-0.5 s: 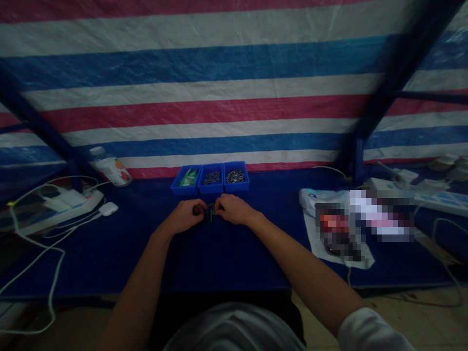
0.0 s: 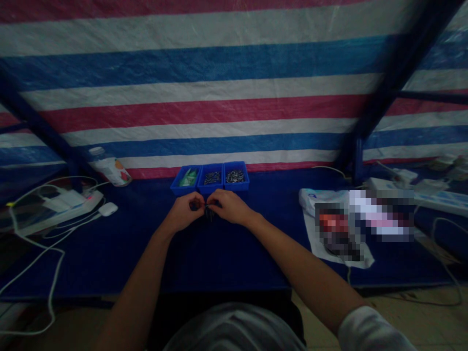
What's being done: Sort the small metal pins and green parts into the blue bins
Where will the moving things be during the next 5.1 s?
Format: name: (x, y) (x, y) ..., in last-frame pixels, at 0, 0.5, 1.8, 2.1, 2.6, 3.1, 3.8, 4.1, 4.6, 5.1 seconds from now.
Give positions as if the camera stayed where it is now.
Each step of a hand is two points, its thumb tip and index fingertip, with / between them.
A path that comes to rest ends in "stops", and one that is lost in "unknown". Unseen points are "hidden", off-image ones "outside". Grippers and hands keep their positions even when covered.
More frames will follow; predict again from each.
right hand: (210, 206)/(207, 204) (211, 204)/(201, 198) (215, 205)/(211, 200) (214, 205)/(213, 203) (218, 191)/(214, 190) (211, 197)/(213, 196) (216, 186)/(222, 197) (219, 178)/(218, 185) (209, 196)/(211, 204) (209, 196)/(212, 204)

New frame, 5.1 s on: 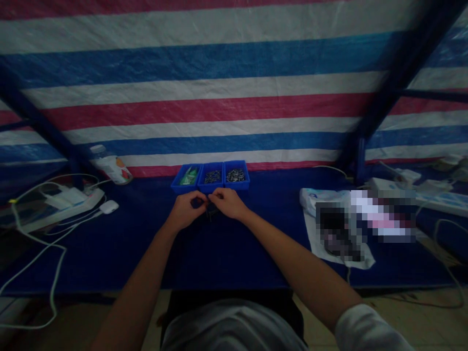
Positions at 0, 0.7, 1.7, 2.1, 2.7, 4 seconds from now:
left hand: (206, 204)/(207, 202) (206, 203)/(206, 202) (207, 203)/(208, 205) (207, 198)/(207, 199) (196, 187)/(199, 186) (203, 203)/(205, 204)
right hand: (209, 195)/(211, 203) (212, 195)/(211, 196) (278, 224)/(280, 220) (236, 197)/(237, 193) (211, 191)/(216, 200) (213, 204)/(210, 202)

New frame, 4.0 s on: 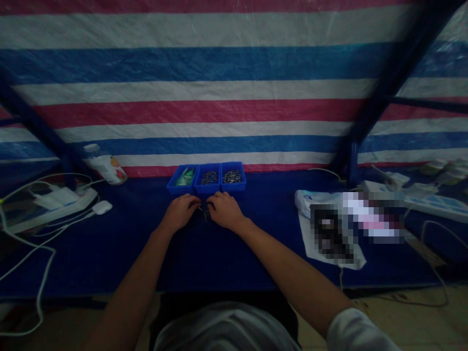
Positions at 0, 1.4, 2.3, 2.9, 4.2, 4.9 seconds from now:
left hand: (199, 204)/(202, 205) (201, 196)/(199, 192) (193, 211)/(198, 203) (189, 212)/(196, 202) (199, 206)/(194, 200) (200, 204)/(195, 199)
right hand: (209, 205)/(207, 203) (211, 183)/(213, 190) (205, 209)/(204, 204) (203, 215)/(203, 207) (202, 207)/(196, 203) (202, 204)/(199, 204)

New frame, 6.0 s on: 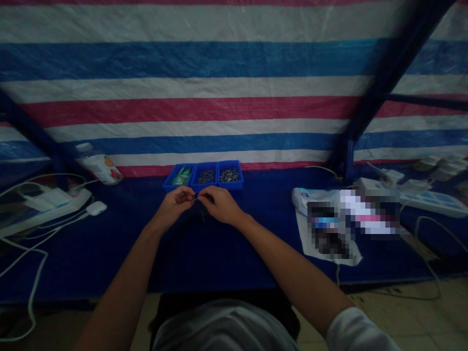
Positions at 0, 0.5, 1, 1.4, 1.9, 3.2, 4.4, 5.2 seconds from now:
small metal pin: hidden hidden hidden hidden (204, 208) (214, 192) hidden hidden
left hand: (195, 202)/(193, 194) (190, 191)/(189, 189) (202, 213)/(203, 205) (201, 212)/(203, 211) stops
right hand: (200, 197)/(197, 199) (210, 184)/(211, 192) unknown

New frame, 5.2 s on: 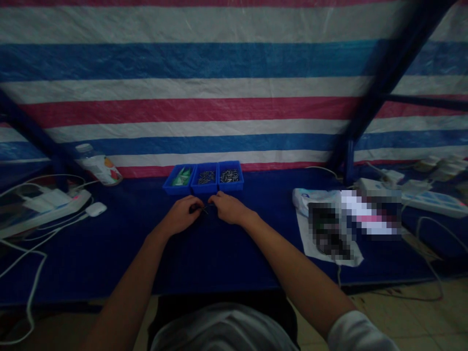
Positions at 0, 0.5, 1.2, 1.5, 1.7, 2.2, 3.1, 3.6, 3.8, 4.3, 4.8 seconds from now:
left hand: (199, 210)/(203, 209) (200, 209)/(204, 208) (198, 203)/(201, 201) (198, 202)/(199, 200) (198, 201)/(200, 200) (198, 203)/(201, 202) (203, 209)/(204, 207) (202, 199)/(203, 203) (202, 199)/(204, 203) (184, 186)/(190, 189) (200, 205)/(201, 205)
right hand: (219, 206)/(209, 204) (218, 204)/(210, 205) (206, 190)/(206, 190) (209, 185)/(214, 194) (209, 180)/(209, 187) (209, 211)/(208, 213) (211, 207)/(208, 208) (203, 198)/(199, 196) (204, 195)/(199, 194) (206, 187)/(207, 195) (204, 211)/(202, 209)

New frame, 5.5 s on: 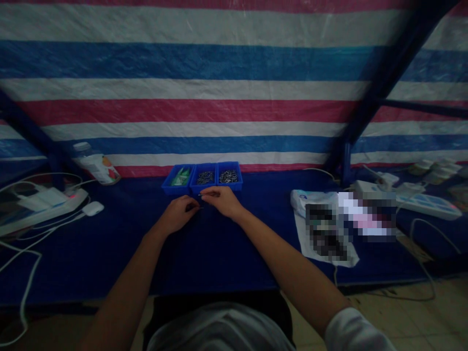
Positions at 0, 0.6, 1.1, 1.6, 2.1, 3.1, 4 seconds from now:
small metal pin: (200, 194) (210, 191) (208, 191) hidden hidden hidden hidden
left hand: (197, 208)/(200, 208) (197, 204)/(199, 207) (197, 203)/(199, 206) (196, 201)/(198, 202) (199, 197)/(195, 187) (204, 188)/(208, 182) (201, 195)/(204, 191)
right hand: (201, 196)/(199, 195) (208, 187)/(211, 197) (208, 188)/(207, 192) (205, 186)/(204, 189) (202, 193)/(206, 204) (202, 192)/(207, 206) (224, 169)/(206, 176)

